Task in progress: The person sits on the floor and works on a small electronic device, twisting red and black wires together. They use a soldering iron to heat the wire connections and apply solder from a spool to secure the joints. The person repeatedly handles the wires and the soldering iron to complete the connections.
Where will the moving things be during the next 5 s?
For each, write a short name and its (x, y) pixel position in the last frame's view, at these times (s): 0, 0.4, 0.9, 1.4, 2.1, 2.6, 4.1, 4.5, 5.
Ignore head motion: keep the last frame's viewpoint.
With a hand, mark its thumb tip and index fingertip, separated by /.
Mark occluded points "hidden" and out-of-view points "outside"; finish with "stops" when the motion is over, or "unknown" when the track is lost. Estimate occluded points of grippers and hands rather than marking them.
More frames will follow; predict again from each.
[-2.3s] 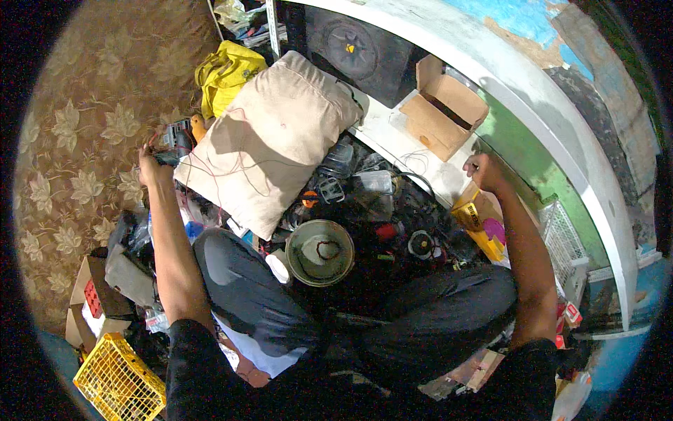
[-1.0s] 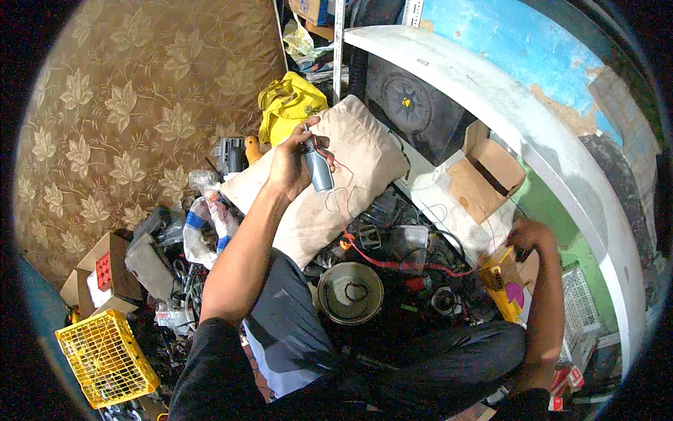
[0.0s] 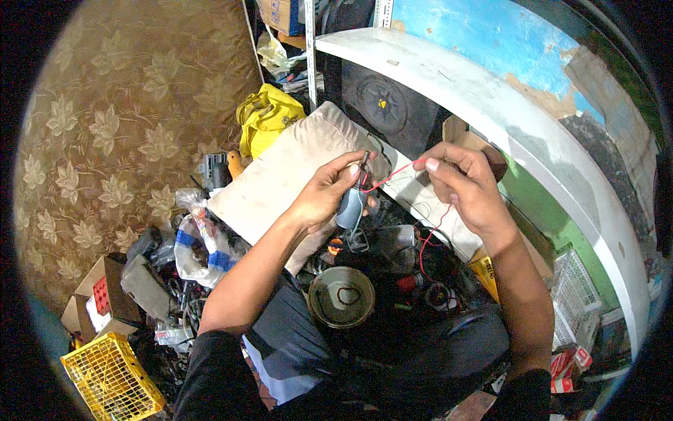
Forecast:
small gray cylindrical device: (352, 203) (355, 218) (363, 231) (349, 203) (355, 200) (362, 220) (361, 241) (360, 239) (367, 224)
thin red wire: (412, 166) (430, 158) (418, 170) (424, 183) (409, 193) (388, 213) (413, 246) (424, 234) (415, 236)
left hand: (359, 167)/(371, 157) (384, 200)/(381, 187) (386, 213)/(396, 188) (357, 165)/(366, 149) (357, 163)/(363, 142) (384, 190)/(392, 169) (398, 219)/(396, 204) (396, 233)/(400, 216) (394, 228)/(401, 225)
right hand: (428, 164)/(419, 169) (439, 152)/(443, 152) (420, 167)/(429, 168) (433, 191)/(432, 189) (435, 220)/(411, 193) (406, 228)/(394, 219) (410, 219)/(408, 211) (402, 215)/(410, 208) (401, 206)/(407, 211)

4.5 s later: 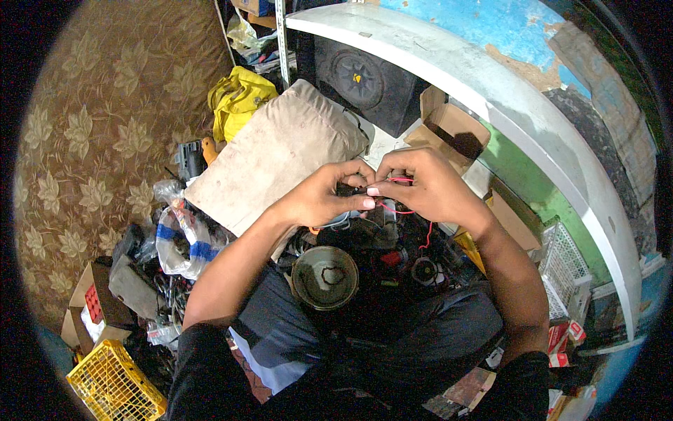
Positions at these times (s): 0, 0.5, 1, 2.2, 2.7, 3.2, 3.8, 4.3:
small gray cylindrical device: (336, 218) (342, 201) (342, 210) (340, 185) (337, 178) (315, 166) (285, 178) (297, 181)
thin red wire: (404, 208) (394, 211) (379, 201) (384, 195) (381, 192) (359, 175) (345, 134) (352, 142)
left hand: (374, 209)/(378, 191) (372, 204)/(378, 200) (369, 190)/(372, 193) (358, 187)/(360, 185) (356, 184)/(353, 185) (327, 166)/(327, 163) (297, 134)/(303, 142) (309, 137)/(315, 147)
right hand: (379, 190)/(386, 181) (378, 180)/(385, 186) (382, 183)/(382, 177) (385, 175)/(381, 170) (385, 174)/(390, 177) (388, 146)/(398, 164) (466, 121)/(451, 125) (437, 153)/(435, 152)

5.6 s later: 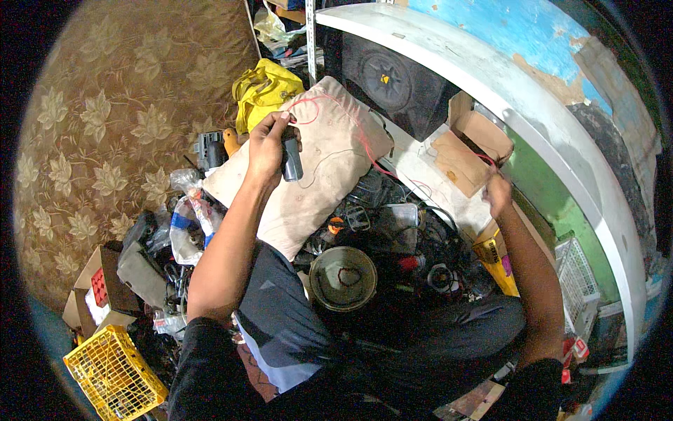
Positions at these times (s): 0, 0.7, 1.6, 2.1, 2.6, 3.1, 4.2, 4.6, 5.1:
small gray cylindrical device: (291, 158) (350, 188) (360, 193) (349, 211) (355, 190) (356, 213) (362, 211) (355, 213) (359, 192)
thin red wire: (360, 135) (392, 158) (401, 185) (399, 189) (389, 188) (403, 185) (398, 180) (397, 188) (402, 189)
left hand: (288, 113)/(296, 120) (369, 143)/(369, 155) (391, 172)/(394, 174) (388, 174)/(389, 188) (382, 161)/(382, 162) (389, 161)/(388, 176) (391, 156)/(393, 174) (393, 163)/(391, 181) (395, 166)/(392, 177)
right hand: (489, 173)/(485, 177) (414, 161)/(410, 148) (412, 162)/(411, 162) (412, 173)/(407, 165) (405, 168)/(398, 168) (412, 160)/(411, 159) (409, 159)/(401, 154) (410, 166)/(406, 160) (420, 163)/(411, 161)

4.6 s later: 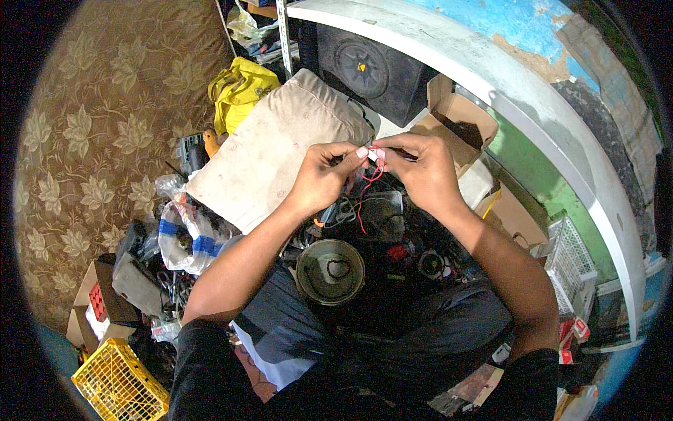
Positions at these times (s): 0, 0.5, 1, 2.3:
small gray cylindrical device: (330, 205) (333, 184) (322, 168) (262, 167)
thin red wire: (371, 177) (377, 177) (358, 164) (331, 124)
left hand: (365, 151)/(365, 170) (368, 154)/(366, 166) (350, 148)/(347, 163) (275, 116)/(279, 131)
right hand: (383, 152)/(379, 147) (393, 149)/(384, 148) (413, 136)/(413, 136) (461, 114)/(435, 127)

